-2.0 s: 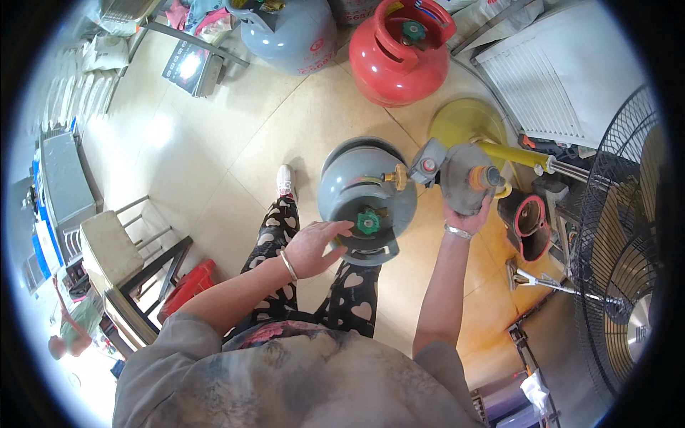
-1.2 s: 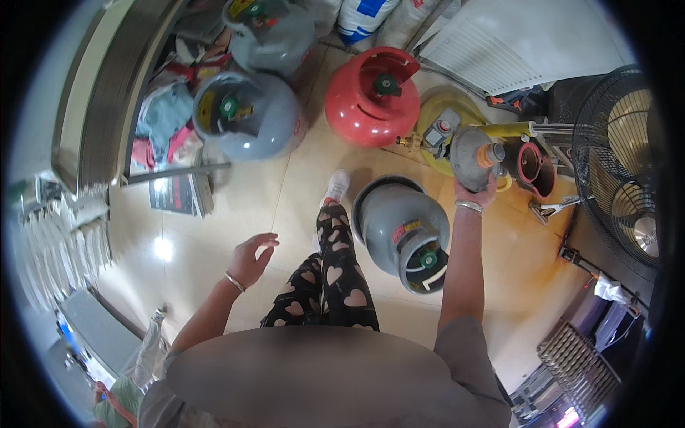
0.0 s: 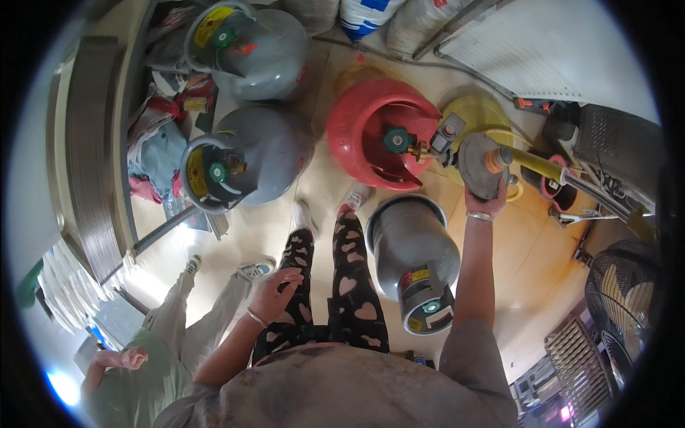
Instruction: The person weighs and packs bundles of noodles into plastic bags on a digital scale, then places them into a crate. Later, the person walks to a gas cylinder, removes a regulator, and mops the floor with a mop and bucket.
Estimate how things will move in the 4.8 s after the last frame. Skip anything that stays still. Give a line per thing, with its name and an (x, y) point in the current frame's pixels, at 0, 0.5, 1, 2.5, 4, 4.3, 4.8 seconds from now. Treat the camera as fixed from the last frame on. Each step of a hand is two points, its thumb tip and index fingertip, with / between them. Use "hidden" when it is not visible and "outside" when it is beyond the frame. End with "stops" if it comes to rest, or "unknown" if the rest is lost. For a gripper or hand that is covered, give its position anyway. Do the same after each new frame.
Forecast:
grey gas regulator with yellow hose: (476, 160) (486, 172) (451, 192) (491, 167) stops
left hand: (295, 285)/(298, 272) (300, 332)/(300, 322) (301, 353)/(302, 345) (365, 371)/(369, 363) (423, 392)/(426, 383) (406, 372)/(409, 363) (348, 340)/(347, 336)
right hand: (503, 179)/(496, 165) (510, 203)/(504, 185) (482, 226)/(474, 204) (429, 346)/(429, 345) (406, 359)/(406, 357) (408, 366)/(410, 362) (408, 367)/(409, 364)

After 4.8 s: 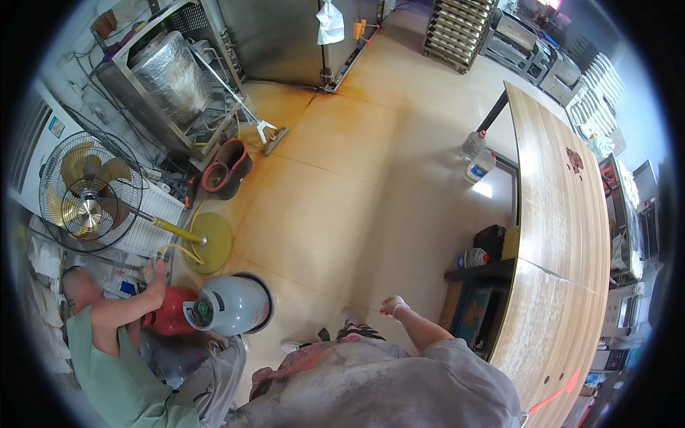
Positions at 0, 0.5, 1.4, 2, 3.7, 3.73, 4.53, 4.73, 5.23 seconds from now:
left hand: (277, 372)/(275, 372) (275, 356)/(277, 358) (283, 357)/(284, 360) (281, 365)/(284, 366) (292, 363)/(291, 360) (292, 363)/(292, 360) (277, 361)/(277, 360) (268, 369)/(268, 370) (263, 338)/(263, 341)
right hand: (380, 308)/(380, 306) (385, 318)/(386, 314) (392, 315)/(388, 313) (390, 314)/(387, 316) (400, 309)/(395, 308) (399, 309)/(395, 308) (395, 305)/(393, 307) (392, 297)/(390, 299) (340, 245)/(339, 245)

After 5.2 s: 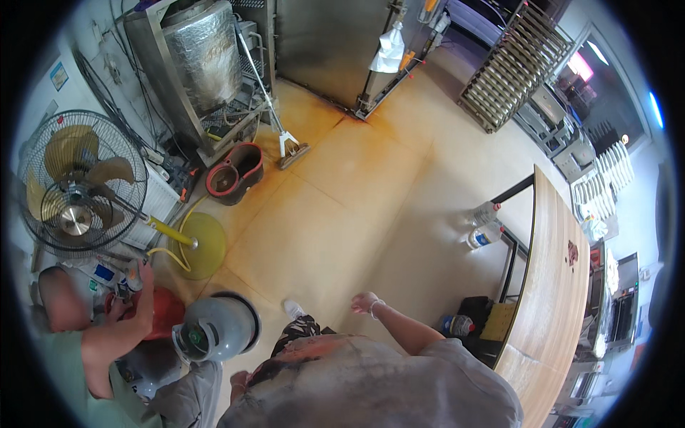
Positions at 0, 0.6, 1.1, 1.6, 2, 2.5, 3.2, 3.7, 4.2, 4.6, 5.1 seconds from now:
sponge mop with metal handle: (263, 91) (263, 91) (263, 91) (265, 93) (278, 84) (306, 115) (379, 138) (420, 103) (429, 88) (430, 80) (435, 60)
left hand: (252, 372)/(250, 373) (242, 289)/(243, 291) (274, 242)/(275, 249) (299, 249)/(303, 260) (290, 237)/(291, 244) (283, 166)/(298, 170) (396, 149)/(392, 153) (428, 104)/(424, 107) (426, 86)/(420, 88) (432, 82)/(427, 82) (434, 67)/(433, 68)
right hand: (353, 303)/(350, 301) (350, 224)/(348, 227) (281, 96)/(283, 97) (251, 72)/(252, 71) (266, 75)/(270, 78) (310, 111)/(311, 113) (371, 157)/(369, 158) (413, 112)/(412, 113) (418, 96)/(420, 94) (424, 86)/(424, 85) (428, 68)/(429, 70)

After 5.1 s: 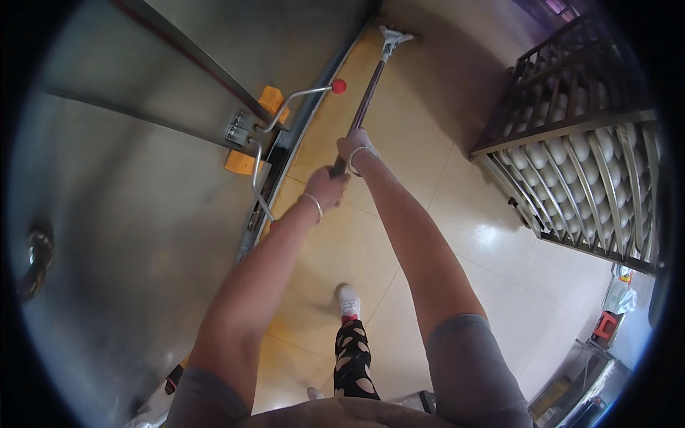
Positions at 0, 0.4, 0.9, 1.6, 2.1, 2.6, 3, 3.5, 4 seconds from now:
sponge mop with metal handle: (369, 94) (353, 163) (339, 221) (357, 148) (321, 259) (299, 322) (294, 341) (351, 210) (349, 254)
left hand: (348, 183)/(344, 187) (336, 295)/(333, 300) (324, 374)/(319, 374) (343, 261)/(340, 267) (312, 410)/(310, 411) outside outside (318, 338)/(313, 337) (314, 382)/(310, 381)
right hand: (343, 144)/(350, 147) (337, 217)/(349, 211) (325, 273)/(336, 267) (343, 188)/(354, 183) (313, 295)/(325, 289) (293, 351)/(302, 346) (286, 375)/(295, 370) (337, 243)/(347, 237) (337, 280)/(350, 274)

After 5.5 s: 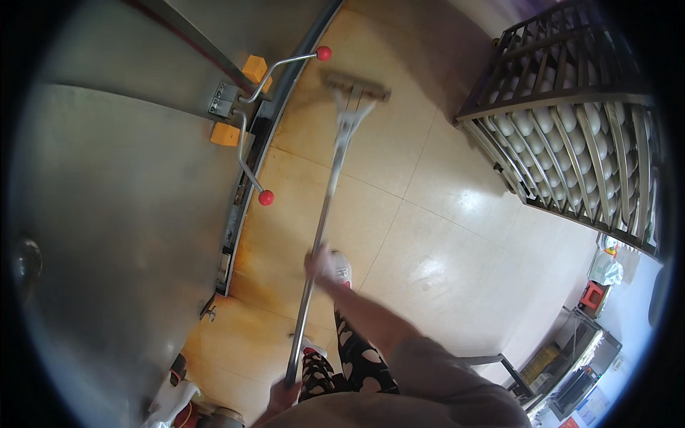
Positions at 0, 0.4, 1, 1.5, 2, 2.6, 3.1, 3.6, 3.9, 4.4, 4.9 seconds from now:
sponge mop with metal handle: (323, 219) (331, 216) (336, 224) (254, 376) (233, 408) (180, 399) (172, 390) (185, 394) (212, 392) (233, 394) (237, 404)
left hand: (299, 380)/(294, 384) (287, 371)/(278, 374) (305, 347)/(296, 345) outside outside (195, 420)/(195, 414) (186, 412)/(187, 406) (196, 414)/(197, 408) (207, 420)/(206, 414) outside outside
right hand: (308, 253)/(319, 250) (313, 246)/(312, 248) (325, 244)/(333, 243) (264, 373)/(269, 368) (246, 391)/(252, 392) (122, 332)/(127, 325) (112, 316)/(117, 316) (145, 321)/(146, 317) (215, 361)/(217, 357) (244, 385)/(249, 383) (232, 407)/(237, 412)

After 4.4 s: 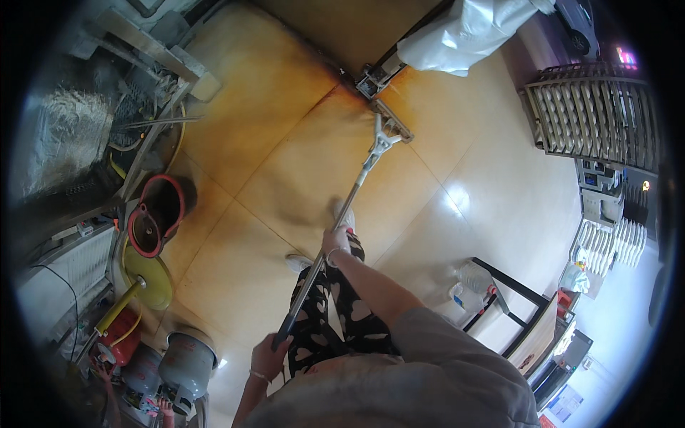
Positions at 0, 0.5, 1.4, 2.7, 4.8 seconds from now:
sponge mop with metal handle: (342, 214) (382, 203) (311, 247) (408, 162) (185, 332)
left hand: (288, 342)/(281, 337) (313, 347)/(302, 346) (278, 401)/(275, 405) (372, 246)/(360, 246) (233, 397)/(248, 402)
right hand: (321, 234)/(328, 234) (359, 221)/(368, 230) (285, 293)/(285, 298) (393, 167)/(393, 172) (198, 308)/(192, 302)

